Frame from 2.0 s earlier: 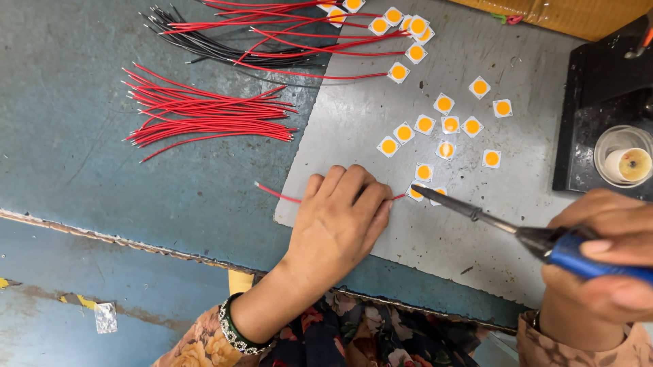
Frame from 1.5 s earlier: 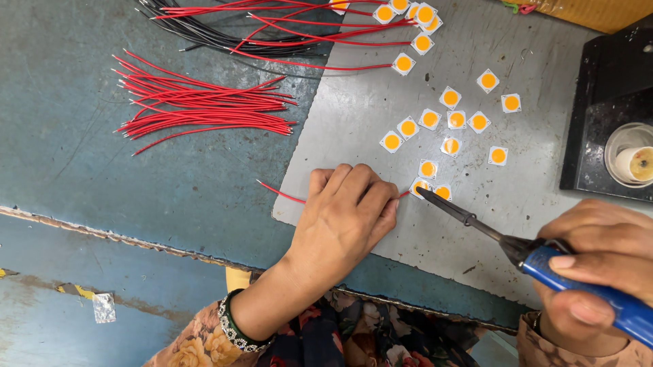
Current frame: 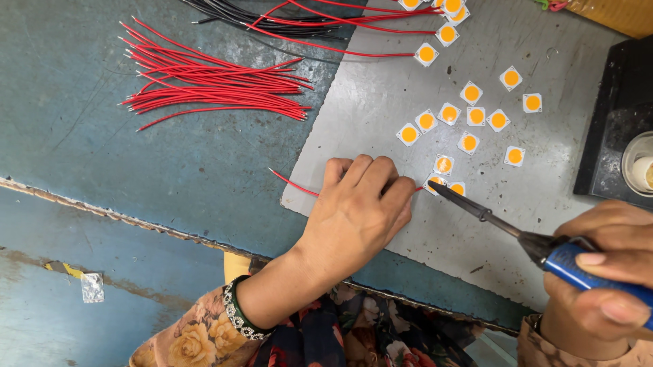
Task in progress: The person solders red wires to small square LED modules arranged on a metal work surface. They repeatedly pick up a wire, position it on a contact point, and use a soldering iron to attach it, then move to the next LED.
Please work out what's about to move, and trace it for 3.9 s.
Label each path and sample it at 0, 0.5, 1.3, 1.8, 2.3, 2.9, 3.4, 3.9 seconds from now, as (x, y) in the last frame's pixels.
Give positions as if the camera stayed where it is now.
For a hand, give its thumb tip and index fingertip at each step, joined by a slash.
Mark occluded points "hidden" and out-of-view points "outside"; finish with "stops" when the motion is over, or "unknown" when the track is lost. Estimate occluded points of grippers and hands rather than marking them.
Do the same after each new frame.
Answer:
blue-handled soldering iron: (541, 248) (530, 246) (528, 246) (526, 252) (624, 233) outside outside outside
red wire: (345, 198) (345, 199) (342, 200) (340, 201) (344, 204) (346, 69) (362, 85) (362, 85)
square white and yellow LED module: (436, 185) (436, 185) (436, 185) (436, 185) (436, 191) (445, 147) (459, 84) (459, 84)
left hand: (407, 198)/(403, 191) (407, 198)/(401, 194) (407, 200)/(402, 191) (407, 199)/(401, 190) (411, 206)/(404, 197) (436, 92)/(440, 75) (317, 111)/(308, 85) (296, 121)/(292, 113)
right hand: (563, 285)/(583, 256) (592, 288)/(577, 250) (589, 282)/(577, 247) (556, 309)/(555, 265) outside/(614, 252) outside/(638, 217) outside/(622, 217) outside/(627, 214)

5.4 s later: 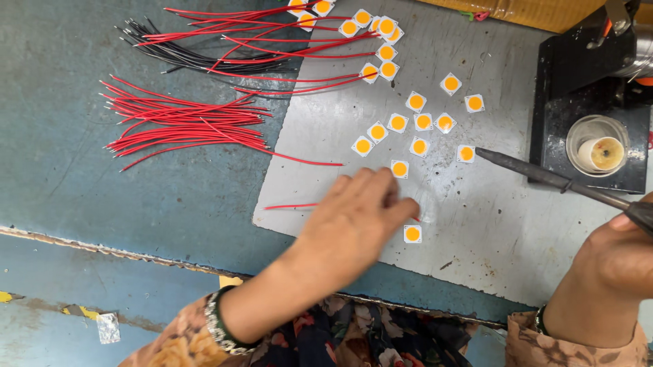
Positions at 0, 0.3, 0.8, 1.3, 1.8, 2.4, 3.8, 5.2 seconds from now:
blue-handled soldering iron: (637, 211) (601, 217) (603, 210) (619, 218) (567, 268) (587, 264) (529, 258) (521, 272)
red wire: (342, 206) (292, 197) (315, 183) (308, 202) (332, 227) (315, 225) (328, 235) (325, 233)
red wire: (267, 152) (288, 158) (263, 172) stops
left hand: (389, 223)/(407, 214) (360, 182)/(365, 171) (377, 182)/(389, 167) (371, 203)/(381, 186) (380, 233)/(398, 223) (370, 239)/(385, 219) (385, 228)/(389, 216) (388, 231)/(383, 220)
right hand: (630, 243)/(617, 223) (613, 235)/(613, 218) (597, 221)/(618, 209) (581, 229)/(623, 218) (557, 271)/(606, 255) outside/(607, 253) (562, 285)/(580, 258) (562, 310)/(574, 278)

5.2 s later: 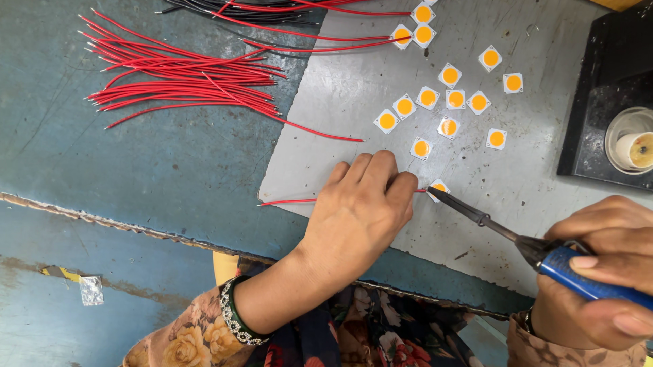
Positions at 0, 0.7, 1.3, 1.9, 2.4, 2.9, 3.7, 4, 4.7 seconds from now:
blue-handled soldering iron: (536, 251) (531, 256) (522, 254) (556, 248) (635, 229) (641, 218) (630, 211) (616, 206) (528, 191)
red wire: (342, 198) (343, 194) (345, 193) (346, 191) (368, 253) (323, 16) stops
red wire: (278, 119) (278, 119) (278, 119) (278, 119) (278, 119) (278, 119) (278, 119) (307, 126) (321, 203)
square white and yellow LED module: (438, 191) (438, 191) (438, 191) (439, 190) (482, 269) (423, 8) stops
left hand: (404, 201)/(401, 189) (403, 200)/(401, 193) (403, 199)/(403, 191) (402, 199)/(403, 189) (427, 256)/(439, 240) (396, 42)/outside (373, 149)/(368, 129) (357, 138)/(353, 129) (373, 171)/(369, 164)
right hand: (576, 290)/(589, 260) (569, 305)/(580, 270) (545, 282)/(574, 267) (568, 282)/(596, 263) (599, 258)/(618, 241) (626, 251)/(636, 235) (621, 242)/(626, 220) (620, 242)/(624, 218) (589, 218)/(590, 182)

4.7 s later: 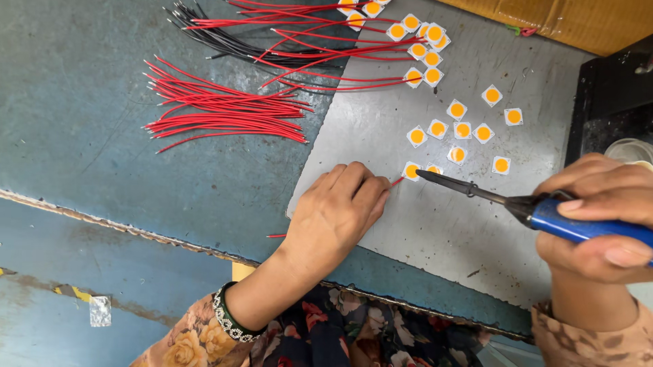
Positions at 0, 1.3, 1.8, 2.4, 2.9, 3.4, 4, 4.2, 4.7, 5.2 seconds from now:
blue-handled soldering iron: (525, 208) (481, 216) (483, 217) (488, 219) (490, 220) (475, 222) (513, 217) (543, 219) (651, 174) outside
red wire: (337, 216) (331, 216) (332, 216) (331, 217) (331, 215) (330, 215) (328, 214) (328, 216) (356, 163) (380, 111)
square white and yellow LED module: (411, 171) (411, 171) (411, 171) (411, 171) (411, 171) (411, 171) (408, 173) (405, 175) (456, 157) (495, 134)
left hand: (383, 191)/(379, 184) (377, 192)/(369, 186) (376, 193)/(368, 189) (378, 193)/(368, 187) (378, 191)/(369, 187) (376, 188)/(367, 186) (376, 188)/(367, 184) (377, 187)/(368, 183) (415, 155)/(409, 142) (435, 119)/(438, 93)
right hand: (581, 230)/(580, 199) (517, 259)/(510, 215) (524, 255)/(512, 217) (529, 258)/(524, 220) (532, 262)/(522, 222) (513, 262)/(504, 219) (585, 269)/(559, 224) (624, 278)/(587, 233) outside outside

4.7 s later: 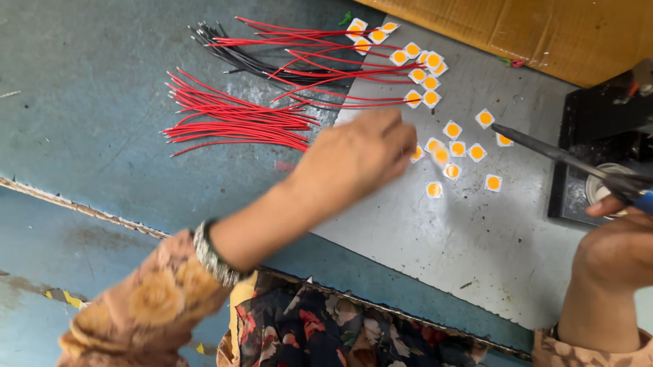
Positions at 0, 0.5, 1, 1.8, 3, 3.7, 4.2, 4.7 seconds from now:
blue-handled soldering iron: (622, 186) (631, 201) outside outside outside (620, 99) (614, 127) (608, 155)
red wire: (352, 163) (364, 111) (376, 113) stops
square white and yellow LED module: (440, 154) (441, 102) stops
square white and yellow LED module: (485, 118) (485, 118) (485, 118) (485, 118) (453, 149) (461, 148) (467, 147) (467, 147)
square white and yellow LED module: (452, 131) (452, 131) (452, 131) (452, 131) (428, 145) (436, 150) (442, 153) (442, 153)
left hand: (406, 161)/(400, 149) (423, 130)/(424, 107) (491, 148)/(517, 135) (459, 176)/(496, 169) (424, 173)/(460, 159) (444, 158)/(463, 152) (307, 116)/(305, 97) (307, 94)/(299, 91)
right hand: outside/(634, 204) outside/(644, 213) outside outside/(643, 208) outside/(646, 209) outside/(618, 205) unknown

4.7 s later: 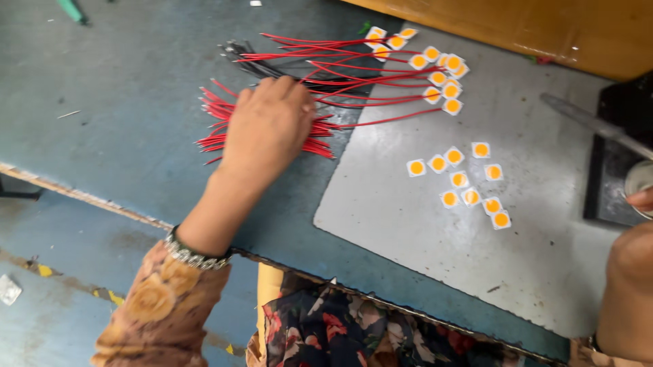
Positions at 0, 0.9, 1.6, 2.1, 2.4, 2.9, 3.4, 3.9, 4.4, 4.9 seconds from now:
blue-handled soldering iron: (638, 148) outside outside (526, 206) (484, 202) (470, 202) (464, 204) (478, 205) (461, 205) (455, 204)
red wire: hidden (314, 126) (342, 155) (331, 186) (332, 187) (333, 187) (333, 195) stops
left hand: (311, 108)/(303, 106) (360, 131)/(354, 114) (392, 159)/(398, 140) (384, 188)/(384, 178) (385, 190)/(382, 179) (383, 186)/(380, 179) (376, 189)/(379, 179) stops
right hand: outside/(641, 203) outside/(645, 208) outside/(648, 208) (603, 217)/(589, 198) (537, 228)/(535, 189) (505, 224)/(510, 190) (498, 220)/(498, 192) (520, 220)/(518, 199) (493, 215)/(495, 192) (483, 225)/(488, 199)

